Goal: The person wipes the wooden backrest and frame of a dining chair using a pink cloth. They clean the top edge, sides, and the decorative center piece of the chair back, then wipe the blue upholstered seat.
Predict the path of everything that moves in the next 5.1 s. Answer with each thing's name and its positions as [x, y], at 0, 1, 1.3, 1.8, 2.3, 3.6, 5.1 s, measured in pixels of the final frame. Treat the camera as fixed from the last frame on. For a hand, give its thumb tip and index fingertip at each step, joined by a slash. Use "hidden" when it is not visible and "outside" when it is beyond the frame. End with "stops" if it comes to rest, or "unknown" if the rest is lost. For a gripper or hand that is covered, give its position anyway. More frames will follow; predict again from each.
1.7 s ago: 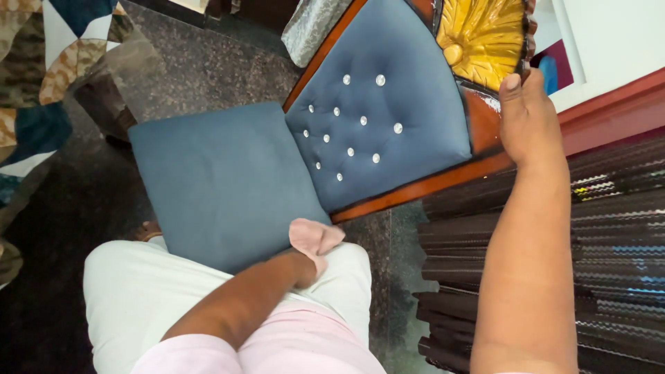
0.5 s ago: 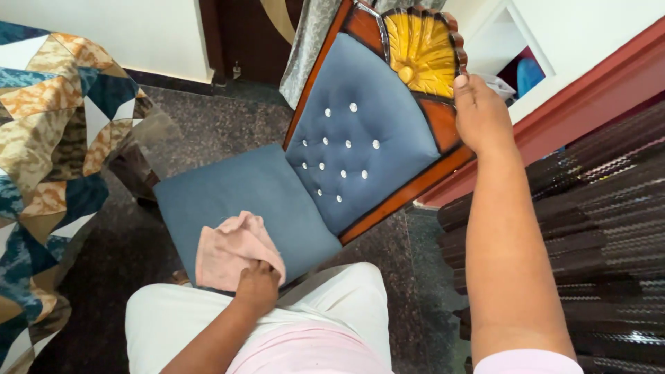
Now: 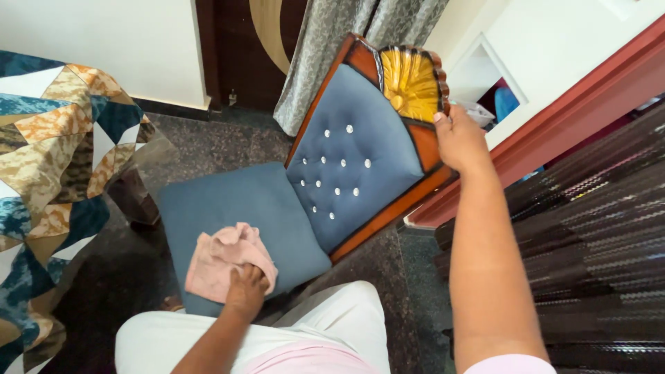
pink cloth: [226, 260] [311, 290] [313, 285] [214, 292] [257, 351] [273, 332] [249, 232]
wooden dining chair with blue upholstery: [314, 192] [288, 191] [295, 198] [278, 256] [272, 244] stops
left hand: [260, 289]/[265, 278] [353, 244]/[327, 207] [337, 235]/[321, 207] [222, 251]/[198, 223] [218, 320]/[234, 292] [258, 349]/[271, 318] [277, 170]/[273, 168]
right hand: [437, 114]/[441, 107] [407, 47]/[397, 74] [442, 72]/[419, 97] [362, 195]/[376, 140] [267, 327]/[260, 302] [308, 323]/[302, 322] [282, 251]/[276, 248]

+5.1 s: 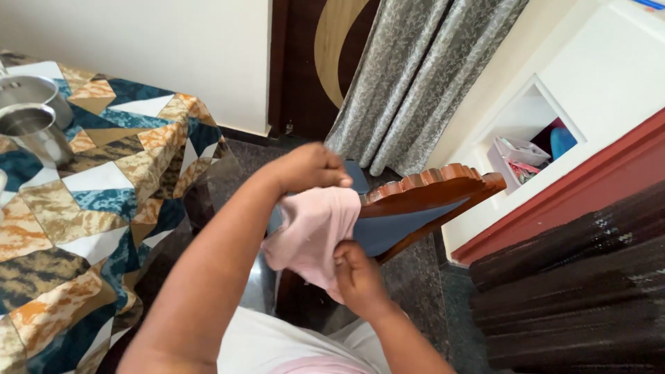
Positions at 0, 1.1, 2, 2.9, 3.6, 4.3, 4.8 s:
pink cloth: [315, 235] [304, 227] [306, 237] [319, 233] [326, 226] [319, 239] [317, 237]
left hand: [344, 185]/[339, 183] [305, 174]/[302, 185] [305, 182]/[303, 191] [330, 169]/[318, 172] [362, 146]/[356, 140] [371, 172]/[368, 165] [304, 175]/[300, 179]
right hand: [341, 255]/[337, 251] [330, 252]/[327, 248] [335, 252]/[331, 248] [343, 257]/[342, 248] [352, 259]/[350, 251] [345, 272]/[344, 265] [370, 265]/[371, 251]

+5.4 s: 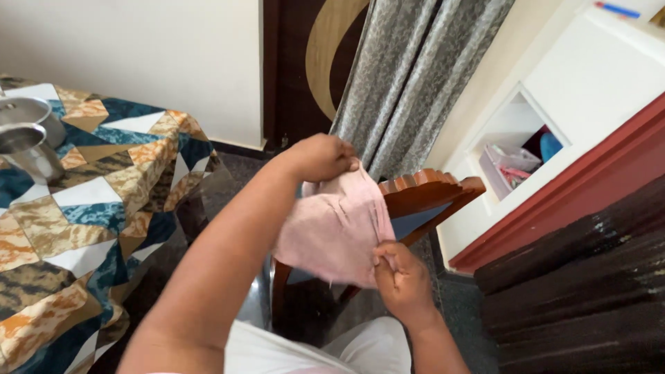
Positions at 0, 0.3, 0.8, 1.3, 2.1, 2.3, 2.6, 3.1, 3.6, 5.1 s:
pink cloth: [335, 231] [325, 233] [309, 237] [307, 234] [352, 220] [359, 219] [359, 218] [368, 219] [365, 215] [357, 220]
left hand: [356, 166]/[357, 164] [353, 181]/[354, 177] [328, 189]/[327, 188] [322, 187]/[322, 187] [371, 158]/[369, 156] [358, 178]/[357, 175] [393, 149]/[386, 149] [370, 174]/[363, 170] [363, 173]/[363, 172] [349, 166]/[345, 166]
right hand: [378, 258]/[376, 249] [370, 263]/[367, 257] [355, 256]/[354, 247] [344, 274]/[345, 264] [388, 259]/[388, 246] [377, 254]/[378, 239] [384, 255]/[383, 247] [390, 249]/[392, 240] [386, 244]/[390, 235] [381, 240]/[380, 238]

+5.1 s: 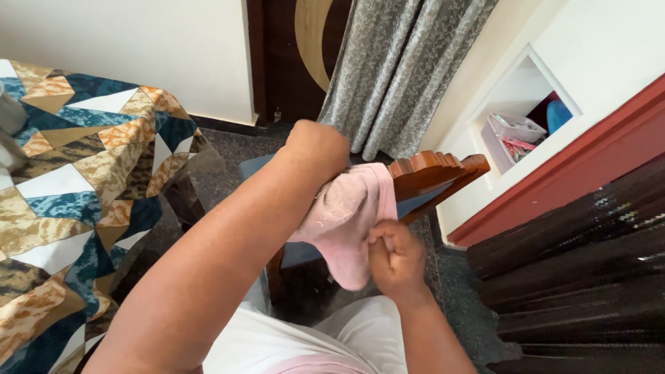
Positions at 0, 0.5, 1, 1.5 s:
pink cloth: [350, 216] [358, 204] [340, 220] [309, 225]
left hand: [340, 156]/[336, 155] [331, 155]/[328, 153] [369, 156]/[360, 154] [338, 173]/[332, 167]
right hand: [377, 238]/[376, 236] [392, 216]/[392, 214] [362, 249]/[363, 244] [332, 254]/[330, 250]

